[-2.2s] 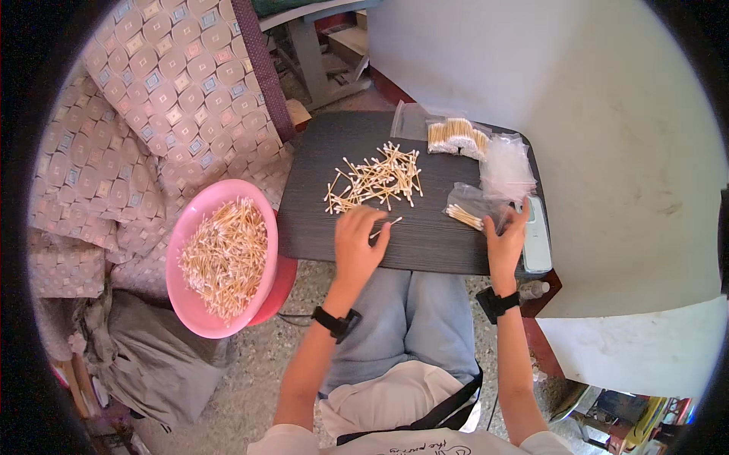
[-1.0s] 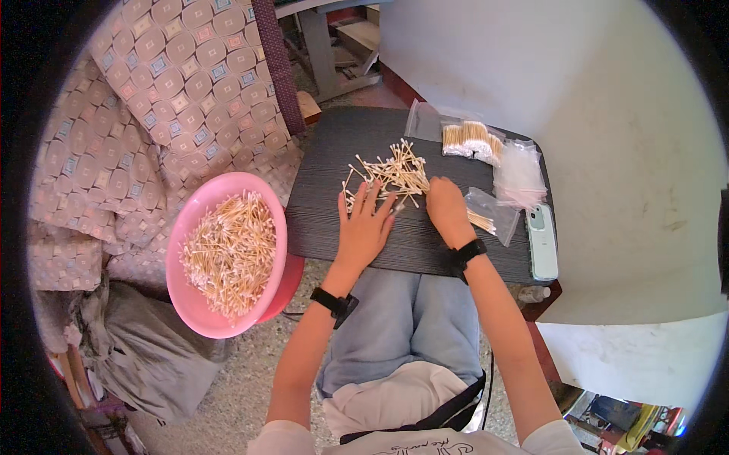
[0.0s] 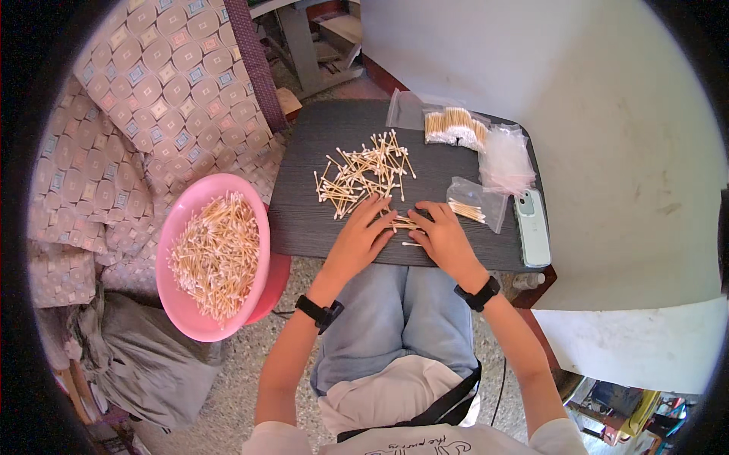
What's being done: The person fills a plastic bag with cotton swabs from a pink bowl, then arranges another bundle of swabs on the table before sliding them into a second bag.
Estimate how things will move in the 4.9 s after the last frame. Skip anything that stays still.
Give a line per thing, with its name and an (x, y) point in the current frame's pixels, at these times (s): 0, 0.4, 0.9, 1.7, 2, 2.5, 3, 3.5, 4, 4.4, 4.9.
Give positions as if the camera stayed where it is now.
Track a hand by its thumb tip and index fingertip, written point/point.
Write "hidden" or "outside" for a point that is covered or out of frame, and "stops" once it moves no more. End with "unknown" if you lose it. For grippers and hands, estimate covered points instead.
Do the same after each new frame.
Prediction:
small bundle of cotton swabs: (402, 223) (403, 221) (396, 221) (414, 227) (414, 229) (414, 235) (415, 239) (411, 237) (410, 242) (412, 240) (422, 243)
left hand: (388, 231)/(396, 214) (388, 230)/(399, 216) (391, 228)/(385, 202) (413, 245)/(403, 209) (408, 243)/(405, 210) (412, 246)/(415, 216) (411, 247)/(419, 218) (401, 246)/(410, 223) (400, 241)/(400, 232) (400, 241)/(401, 233) (413, 254)/(405, 249)
right hand: (416, 230)/(411, 211) (410, 227)/(403, 212) (411, 228)/(402, 212) (422, 237)/(420, 213) (422, 238)/(424, 212) (427, 228)/(426, 207) (420, 221)/(419, 200) (420, 246)/(417, 227) (422, 249)/(417, 234) (424, 249)/(417, 229) (424, 238)/(420, 231)

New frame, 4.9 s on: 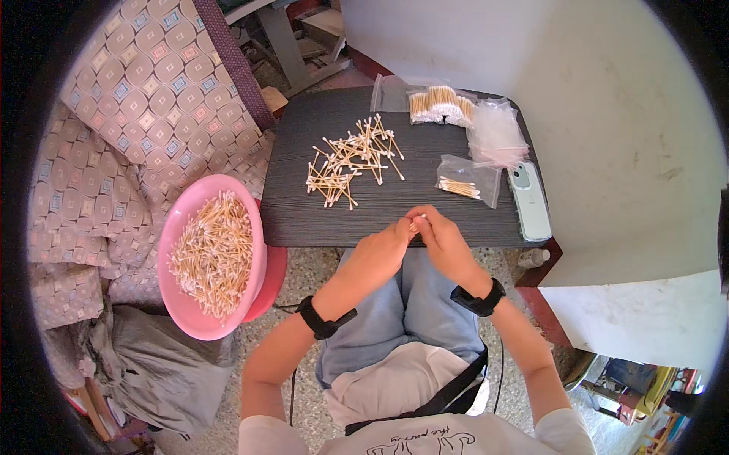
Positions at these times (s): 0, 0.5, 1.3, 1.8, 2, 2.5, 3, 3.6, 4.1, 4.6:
clear zip bag with cotton swabs: (468, 181) (468, 181) (467, 177) (464, 179) (462, 186) (451, 190) (451, 192) (448, 192) (444, 190) (442, 189)
small bundle of cotton swabs: (415, 225) (410, 238) (517, 223) (512, 222) (496, 215) (474, 216) (465, 206) (464, 204) hidden hidden
left hand: (407, 237)/(399, 233) (407, 219)/(408, 227) (491, 198)/(481, 195) (486, 202)/(476, 202) (477, 215)/(470, 216) (466, 218)/(462, 211) (464, 216)/(461, 207) (459, 213)/(460, 190) (462, 218)/(459, 200) (452, 210)/(456, 195)
right hand: (415, 220)/(412, 213) (416, 231)/(411, 217) (525, 230)/(522, 241) (520, 229)/(517, 240) (505, 222)/(502, 235) (482, 221)/(483, 234) (473, 211)/(479, 220) (471, 213)/(472, 203) (469, 204)/(470, 200) (472, 209)/(475, 209)

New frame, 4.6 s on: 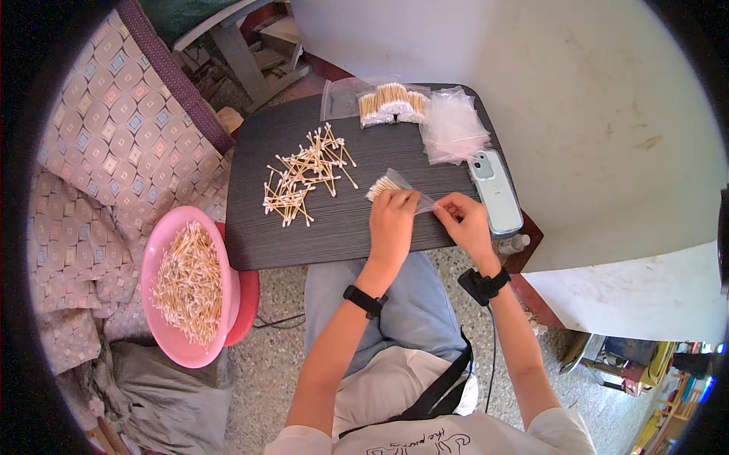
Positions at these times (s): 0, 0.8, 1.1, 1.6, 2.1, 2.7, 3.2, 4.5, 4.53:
clear zip bag with cotton swabs: (400, 191) (403, 193) (404, 191) (401, 190) (401, 190) (401, 190) (401, 190) (384, 187) (383, 187)
loose pile of cotton swabs: (306, 174) (306, 174) (306, 174) (300, 175) (297, 178) (291, 178) stops
left hand: (415, 209)/(418, 194) (431, 215)/(413, 180) (409, 225)/(376, 184) (304, 210)/(278, 189) (313, 209)/(285, 188) (314, 210)/(296, 185) (344, 234)/(314, 195) (342, 230)/(344, 206) (341, 231)/(344, 208)
right hand: (437, 206)/(441, 206) (444, 192)/(444, 190) (446, 198)/(447, 172) (319, 183)/(325, 133) (336, 158)/(331, 147) (343, 165)/(332, 154) (364, 231)/(351, 202) (396, 198)/(393, 183) (395, 197)/(393, 184)

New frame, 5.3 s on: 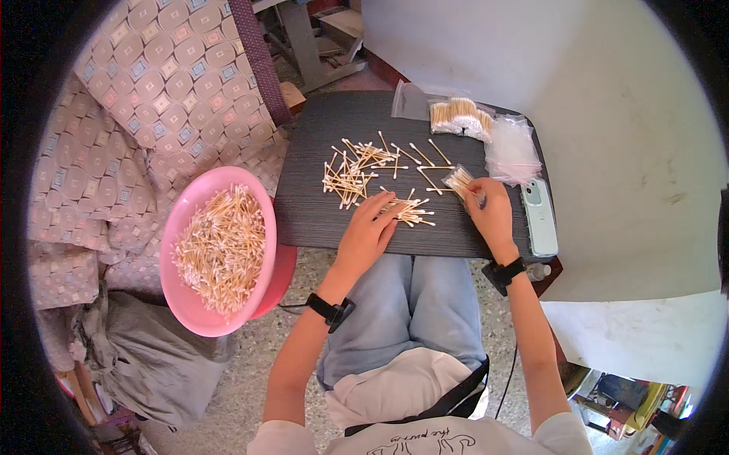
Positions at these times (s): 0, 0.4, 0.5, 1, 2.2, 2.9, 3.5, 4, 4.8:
small bundle of cotton swabs: (411, 212) (409, 212) (405, 209) (396, 194) (406, 218) (418, 200) (418, 218) (419, 222) hidden
left hand: (395, 222)/(402, 203) (395, 223)/(396, 200) (393, 223)/(395, 201) (385, 206)/(391, 190) (400, 223)/(399, 207) (403, 210)/(386, 171) (418, 223)/(415, 212) (422, 229)/(420, 220) (420, 248)/(425, 246)
right hand: (466, 193)/(470, 190) (427, 208)/(429, 199) (413, 216)/(412, 197) (414, 201)/(407, 188) (418, 223)/(414, 216) (435, 210)/(437, 202) (418, 222)/(425, 216) (419, 203)/(418, 201) (392, 226)/(382, 207)

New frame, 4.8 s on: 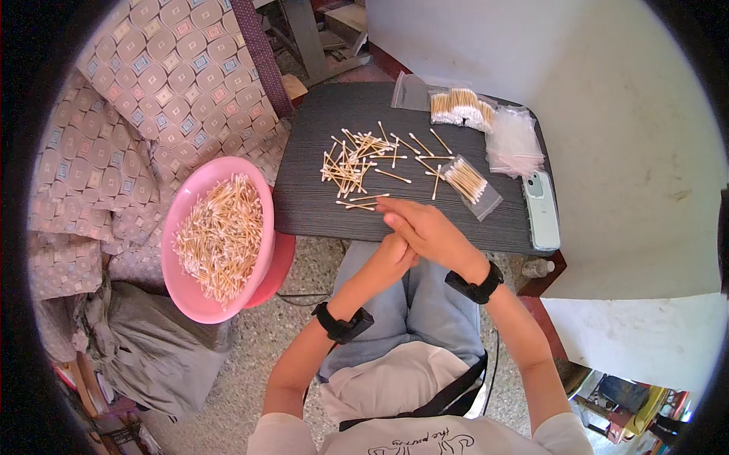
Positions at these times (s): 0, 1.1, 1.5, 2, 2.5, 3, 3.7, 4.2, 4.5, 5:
small bundle of cotton swabs: hidden (409, 250) (425, 252) (503, 216) (493, 216) (484, 220) (481, 222) hidden hidden hidden
left hand: (417, 238)/(423, 237) (411, 228)/(415, 258) (428, 224)/(434, 241) (483, 224)/(473, 215) (474, 216)/(469, 216) (475, 217)/(471, 213) (472, 223)/(469, 208) (471, 224)/(467, 197) (473, 230)/(468, 197) (456, 220)/(463, 200)
right hand: (388, 215)/(379, 196) (412, 238)/(418, 234) (433, 262)/(437, 245) (513, 222)/(510, 230) (505, 221)/(501, 231) (495, 223)/(491, 234) (485, 225)/(483, 223) (477, 228)/(478, 229) (487, 224)/(493, 205) (481, 230)/(481, 218)

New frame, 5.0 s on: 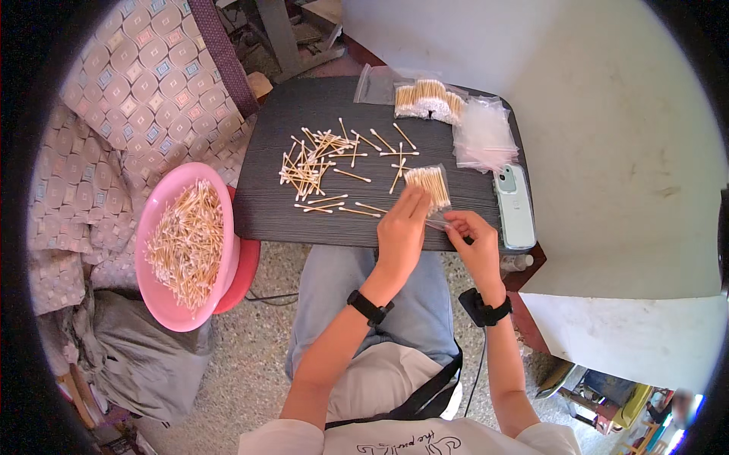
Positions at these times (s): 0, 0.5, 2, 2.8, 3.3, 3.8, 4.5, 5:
clear zip bag with cotton swabs: (428, 195) (443, 212) (400, 214) (370, 280) (384, 297) (402, 267) (424, 174) (418, 195)
left hand: (424, 218)/(430, 197) (431, 210)/(427, 202) (402, 203)/(410, 198) (357, 276)/(364, 271) (372, 294)/(383, 288) (392, 266)/(403, 258) (413, 163)/(413, 150) (405, 180)/(406, 179)
right hand: (450, 228)/(450, 216) (464, 207)/(470, 207) (388, 330)/(398, 290) outside outside (507, 318)/(531, 312) (429, 166)/(426, 160) (435, 181)/(430, 177)

